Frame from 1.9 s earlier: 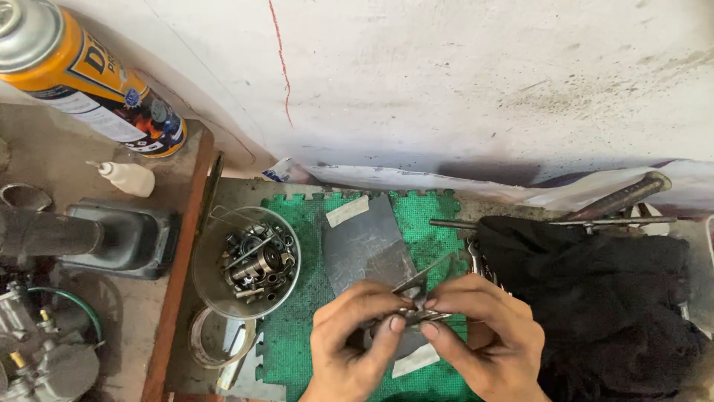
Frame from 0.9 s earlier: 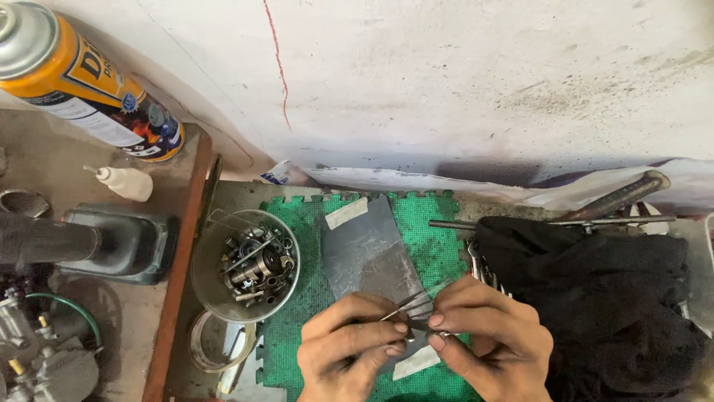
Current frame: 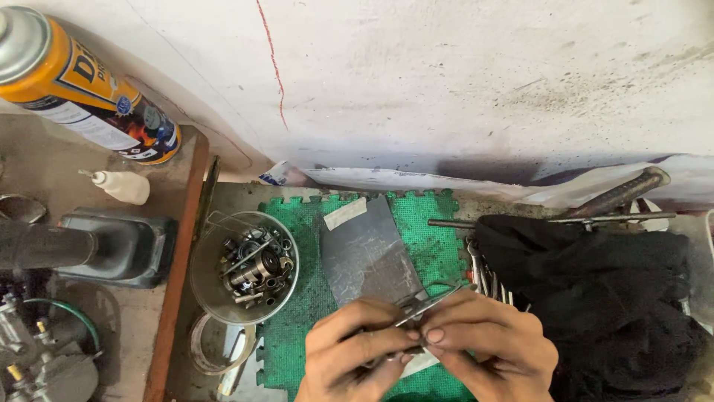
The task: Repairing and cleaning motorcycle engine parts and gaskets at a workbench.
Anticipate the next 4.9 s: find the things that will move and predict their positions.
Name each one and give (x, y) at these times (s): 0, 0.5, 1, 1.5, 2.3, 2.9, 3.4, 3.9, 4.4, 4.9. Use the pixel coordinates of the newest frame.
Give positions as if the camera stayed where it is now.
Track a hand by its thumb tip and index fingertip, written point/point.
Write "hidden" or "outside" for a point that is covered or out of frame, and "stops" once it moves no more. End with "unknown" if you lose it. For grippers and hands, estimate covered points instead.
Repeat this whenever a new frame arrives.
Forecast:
layered metal cylinder gasket: (408, 312) (406, 315) (388, 314) (338, 281) (391, 339) (336, 296) (388, 325) (381, 317) (342, 351) (357, 318)
folding steel feeler gauge: (422, 341) (426, 340) (462, 322) (458, 317) (468, 315) (395, 350) (490, 306) (456, 309) (488, 327) (553, 282)
dark sandpaper sheet with taped ends: (374, 277) (374, 277) (374, 277) (374, 277) (374, 277) (374, 277) (374, 277) (374, 277) (374, 277) (470, 243)
left hand: (413, 354)/(409, 334) (413, 347)/(407, 333) (400, 341)/(394, 325) (352, 324)/(338, 296) (379, 337)/(385, 327) (326, 338)/(338, 307) (371, 295)/(373, 282) (341, 322)/(377, 273) (312, 325)/(322, 298) (358, 313)/(351, 279)
right hand: (431, 346)/(438, 333) (437, 339)/(444, 324) (443, 336)/(457, 323) (481, 314)/(492, 303) (497, 281)/(502, 269) (376, 377)/(381, 316) (461, 311)/(470, 282) (426, 300)/(439, 296) (414, 315)/(444, 305) (527, 287)/(555, 286)

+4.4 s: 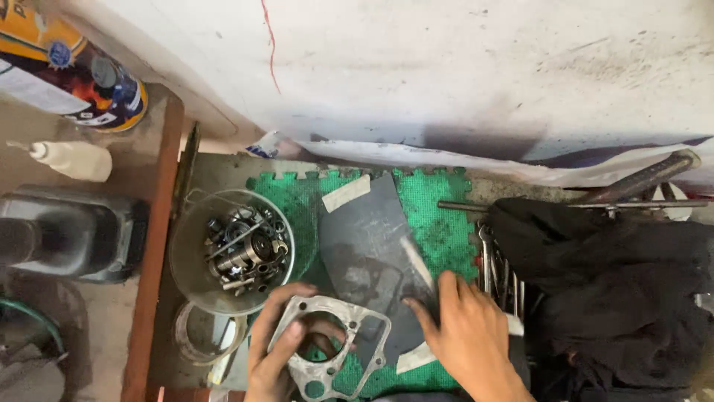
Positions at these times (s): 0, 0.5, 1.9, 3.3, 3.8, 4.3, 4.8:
layered metal cylinder gasket: (332, 346) (349, 309) (360, 268) (363, 283) (360, 292) (362, 302) (358, 304)
folding steel feeler gauge: (491, 318) (565, 277) hidden hidden (457, 278) (446, 280) (440, 273)
dark sandpaper sheet with taped ends: (379, 268) (491, 235) (490, 209) stops
left hand: (299, 319)/(310, 286) (350, 304)/(343, 266) (378, 269)/(364, 242) (376, 271)/(367, 246) (383, 288)/(354, 258) (389, 315)/(335, 270) (359, 322)/(342, 313)
right hand: (411, 304)/(444, 293) (538, 277)/(570, 279) (409, 297)/(391, 260) (431, 303)/(432, 281) (514, 276)/(523, 267) (500, 284)/(504, 275) (497, 273)/(503, 259)

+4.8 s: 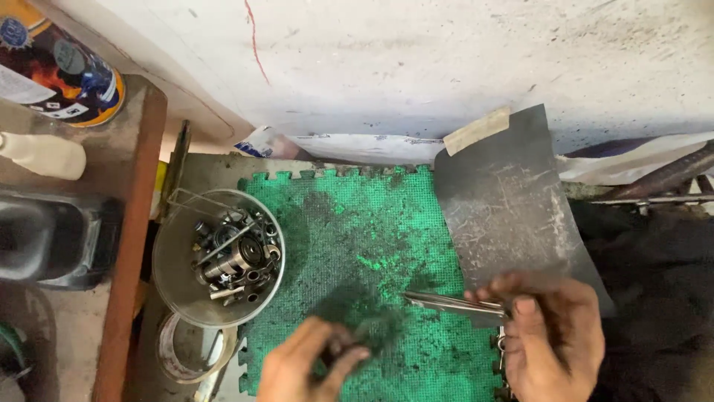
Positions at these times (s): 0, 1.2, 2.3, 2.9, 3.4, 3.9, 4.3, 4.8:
layered metal cylinder gasket: (363, 333) (386, 319) (411, 314) (397, 351) (396, 346) (395, 348) (396, 341) (398, 340)
folding steel feeler gauge: (455, 304) (427, 271) stops
left hand: (364, 353)/(344, 343) (382, 320)/(361, 288) (396, 331)/(399, 292) (407, 354)/(394, 340) (402, 355)/(391, 344) (393, 346)/(381, 331) (408, 347)/(387, 321) (395, 334)/(380, 304)
right hand: (523, 299)/(530, 281) (441, 343)/(439, 326) (412, 323)/(435, 275) (418, 347)/(424, 334) (422, 353)/(427, 342) (451, 316)/(446, 301) (441, 320)/(440, 316) (450, 312)/(446, 311)

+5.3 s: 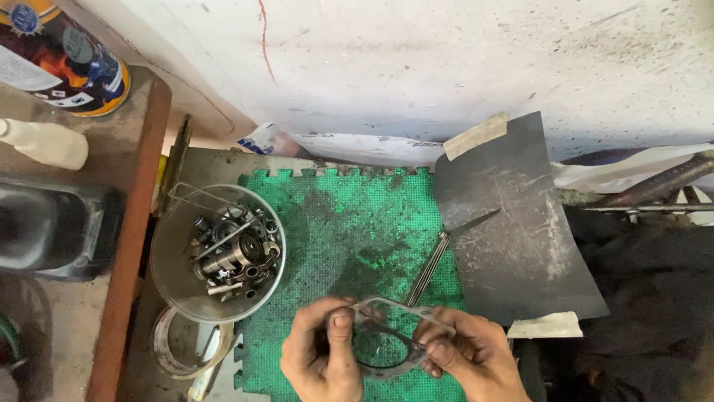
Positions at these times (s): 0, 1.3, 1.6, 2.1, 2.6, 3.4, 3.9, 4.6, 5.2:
layered metal cylinder gasket: (395, 337) (415, 342) (424, 354) (398, 319) (398, 336) (395, 338) (396, 352) (400, 347) (398, 332)
left hand: (343, 309)/(343, 303) (403, 347)/(386, 330) (393, 351)/(388, 337) (377, 328)/(371, 321) (356, 342)/(355, 333) (385, 353)/(383, 341) (378, 336)/(373, 322) (391, 340)/(371, 324) (383, 322)/(374, 303)
right hand: (434, 339)/(427, 341) (430, 350)/(438, 340) (427, 354)/(437, 342) (428, 327)/(435, 316) (423, 348)/(430, 327) (399, 368)/(410, 346) (450, 330)/(449, 327) (444, 349)/(441, 340) (424, 369)/(438, 363)

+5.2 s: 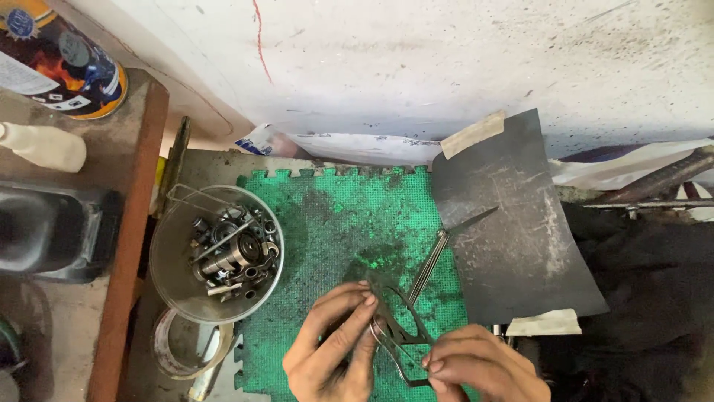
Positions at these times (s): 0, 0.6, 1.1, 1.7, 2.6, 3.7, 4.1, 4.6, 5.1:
layered metal cylinder gasket: (397, 328) (394, 352) (385, 332) (366, 332) (348, 316) stops
folding steel feeler gauge: (426, 268) (426, 268) (426, 268) (426, 268) (418, 330) (412, 345) (410, 335) (401, 338) (390, 346)
left hand: (382, 319)/(373, 300) (356, 340)/(355, 326) (362, 308)/(370, 299) (354, 307)/(341, 286) (412, 334)/(415, 304) (401, 344)/(401, 317) (390, 330)/(394, 310) (415, 344)/(397, 324) (410, 343)/(385, 337)
right hand: (424, 365)/(437, 360) (435, 339)/(439, 303) (451, 329)/(454, 301) (548, 271)/(554, 239) (427, 332)/(428, 313) (423, 335)/(424, 320) (427, 331)/(437, 314) (437, 342)/(445, 307) (434, 338)/(443, 316)

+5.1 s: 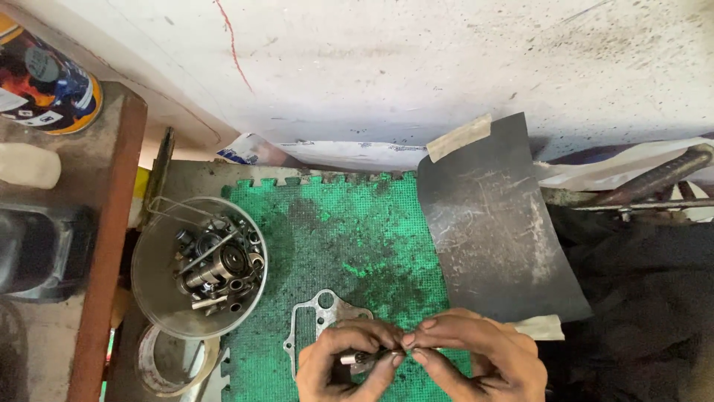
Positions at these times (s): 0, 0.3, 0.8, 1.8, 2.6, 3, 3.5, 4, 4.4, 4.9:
layered metal cylinder gasket: (321, 331) (321, 331) (340, 327) (366, 385) (372, 384) (370, 380) (364, 378) (351, 338) (348, 365) (350, 349)
folding steel feeler gauge: (374, 357) (371, 364) (399, 362) (464, 359) (473, 352) (475, 352) (459, 345) (407, 331) (414, 346) (414, 336)
left hand: (398, 352)/(372, 346) (348, 370)/(344, 347) (361, 325)/(327, 270) (390, 380)/(386, 345) (402, 365)/(396, 338) (397, 363)/(394, 338) (382, 361)/(383, 341) (361, 323)/(359, 322) (365, 353)/(372, 338) (368, 351)/(373, 328)
right hand: (421, 347)/(430, 325) (439, 353)/(440, 341) (439, 376)/(452, 377) (428, 359)/(442, 326) (411, 348)/(420, 333) (421, 349)/(423, 333) (412, 357)/(409, 334) (383, 349)/(391, 317) (389, 348)/(393, 327) (396, 341)/(394, 320)

